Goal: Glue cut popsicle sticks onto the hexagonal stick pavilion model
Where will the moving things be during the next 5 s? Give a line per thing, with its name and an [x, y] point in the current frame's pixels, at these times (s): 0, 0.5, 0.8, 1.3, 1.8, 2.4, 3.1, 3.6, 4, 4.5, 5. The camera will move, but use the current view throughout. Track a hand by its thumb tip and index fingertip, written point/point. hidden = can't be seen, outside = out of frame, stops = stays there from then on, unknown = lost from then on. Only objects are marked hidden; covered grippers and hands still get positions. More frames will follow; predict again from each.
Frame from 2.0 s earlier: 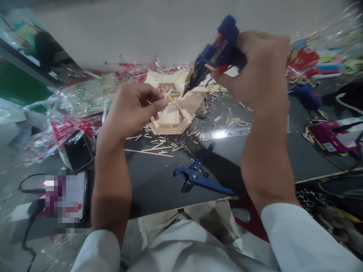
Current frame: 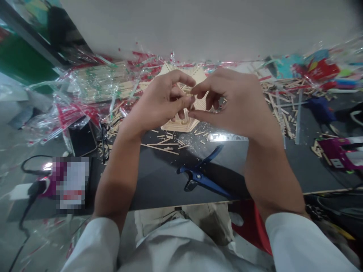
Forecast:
long thin wooden stick: [159, 149] [159, 149] [159, 149] [159, 149] [159, 149] [159, 149] [159, 149] [159, 149] [159, 149] [159, 149] [146, 154]
short cut wooden stick: [191, 100] [193, 110] [191, 111] [192, 112] [192, 112] [192, 109] [192, 110] [193, 110] hidden hidden hidden
left hand: [192, 100]/[195, 89] [184, 97]/[185, 101] [185, 100]/[185, 101] [184, 101]/[185, 102] [186, 103]/[186, 104] [188, 104]/[188, 102] [189, 105]/[187, 104] [190, 103]/[189, 104] [182, 95]/[182, 98] [168, 151]/[171, 151] [180, 149]/[177, 150]
right hand: [190, 111]/[190, 103] [195, 120]/[192, 113] [195, 119]/[192, 114] [196, 121]/[191, 112] [196, 121]/[195, 114] [198, 124]/[195, 111] [198, 123]/[197, 114] [198, 124]/[196, 114] [237, 113]/[238, 112] [247, 110]/[250, 111] unknown

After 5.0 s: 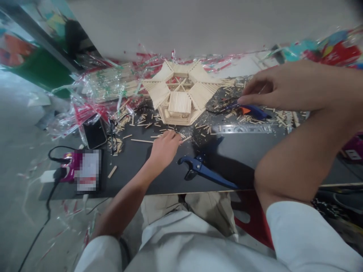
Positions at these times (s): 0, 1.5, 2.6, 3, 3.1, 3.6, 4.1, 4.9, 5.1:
long thin wooden stick: [145, 141] [184, 125] [192, 140] [186, 143] [185, 142] [187, 142] [186, 143] [175, 155] [175, 155]
left hand: [180, 141]/[178, 142] [187, 127]/[190, 135] [193, 110]/[199, 119] [191, 115]/[193, 118] [191, 117]/[192, 117] [191, 116]/[189, 116] [191, 116]/[188, 117] [187, 138]/[186, 133] [187, 138]/[188, 134]

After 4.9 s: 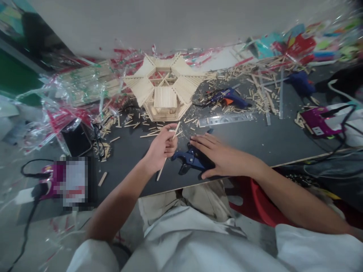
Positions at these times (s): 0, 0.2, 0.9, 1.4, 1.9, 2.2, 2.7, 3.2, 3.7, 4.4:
blue cutting pliers: [192, 159] [192, 158] [182, 140] [181, 142] [179, 151] [181, 165] [179, 167] [197, 150] stops
long thin wooden stick: [167, 152] [167, 152] [170, 137] hidden hidden hidden hidden [136, 176] [137, 147] [137, 147]
short cut wooden stick: hidden hidden hidden hidden hidden [177, 156] [177, 156] hidden hidden [176, 135]
right hand: [199, 174]/[189, 144] [199, 164]/[195, 144] [190, 146]/[199, 157] [186, 149]/[192, 157] [184, 154]/[196, 167] [184, 167]/[198, 176] [183, 168]/[197, 174] [199, 157]/[211, 149] [201, 158]/[209, 139] [199, 158]/[207, 137]

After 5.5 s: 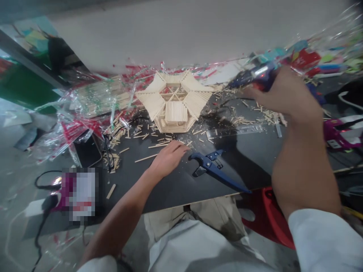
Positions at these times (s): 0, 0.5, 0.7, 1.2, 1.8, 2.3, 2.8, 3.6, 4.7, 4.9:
blue hot glue gun with orange trigger: hidden [214, 75] [206, 84] [208, 81] [207, 81] [212, 74] [217, 67] hidden [247, 130] [247, 130]
short cut wooden stick: [188, 146] [187, 144] [188, 144] [183, 142] [183, 144] [185, 143] [182, 141] [187, 146] [186, 144] [190, 118]
left hand: [185, 152]/[188, 151] [182, 147]/[185, 147] [182, 146]/[185, 143] [182, 145]/[181, 140] [182, 146]/[182, 141] [183, 146]/[185, 143] [185, 143]/[181, 140] [189, 147]/[182, 147] [187, 145]/[182, 144] [189, 146]/[183, 148]

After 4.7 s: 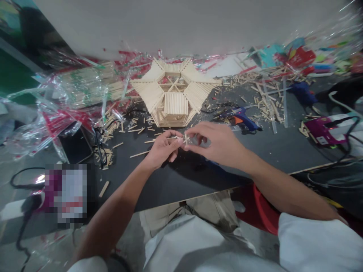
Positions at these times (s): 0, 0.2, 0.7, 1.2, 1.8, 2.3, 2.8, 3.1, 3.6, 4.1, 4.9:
short cut wooden stick: [185, 139] [191, 110] [188, 108] [189, 109] [187, 110] [187, 111] [188, 109] [188, 109] [187, 109] [187, 110] hidden
left hand: [187, 140]/[180, 139] [189, 141]/[182, 143] [191, 143]/[183, 147] [192, 145]/[185, 147] stops
right hand: [187, 144]/[186, 137] [191, 117]/[191, 110] [189, 114]/[191, 108] [189, 114]/[190, 106] [193, 111]/[192, 111] [191, 113]/[191, 111] unknown

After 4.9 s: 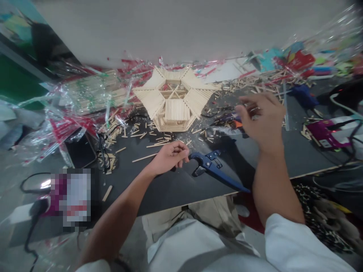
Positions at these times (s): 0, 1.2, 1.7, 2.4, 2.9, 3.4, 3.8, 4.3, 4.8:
blue hot glue gun with orange trigger: [233, 119] [234, 114] [235, 120] [235, 119] [236, 117] [241, 120] stops
long thin wooden stick: [144, 158] hidden hidden hidden [139, 163] [158, 156] [182, 148] [194, 142] [196, 144]
left hand: [191, 152]/[186, 154] [175, 150]/[170, 150] [177, 149]/[173, 145] [173, 151]/[170, 152] [171, 146]/[171, 150] [177, 146]/[181, 144] [193, 131]/[191, 138] [197, 121]/[194, 130] [197, 123]/[196, 129]
right hand: [238, 107]/[236, 100] [230, 112]/[231, 111] [227, 126]/[244, 118] [238, 129]/[244, 121] [234, 126]/[244, 116] [226, 153]/[223, 144] [226, 144]/[221, 140] [215, 146]/[212, 143] [215, 154]/[212, 146]

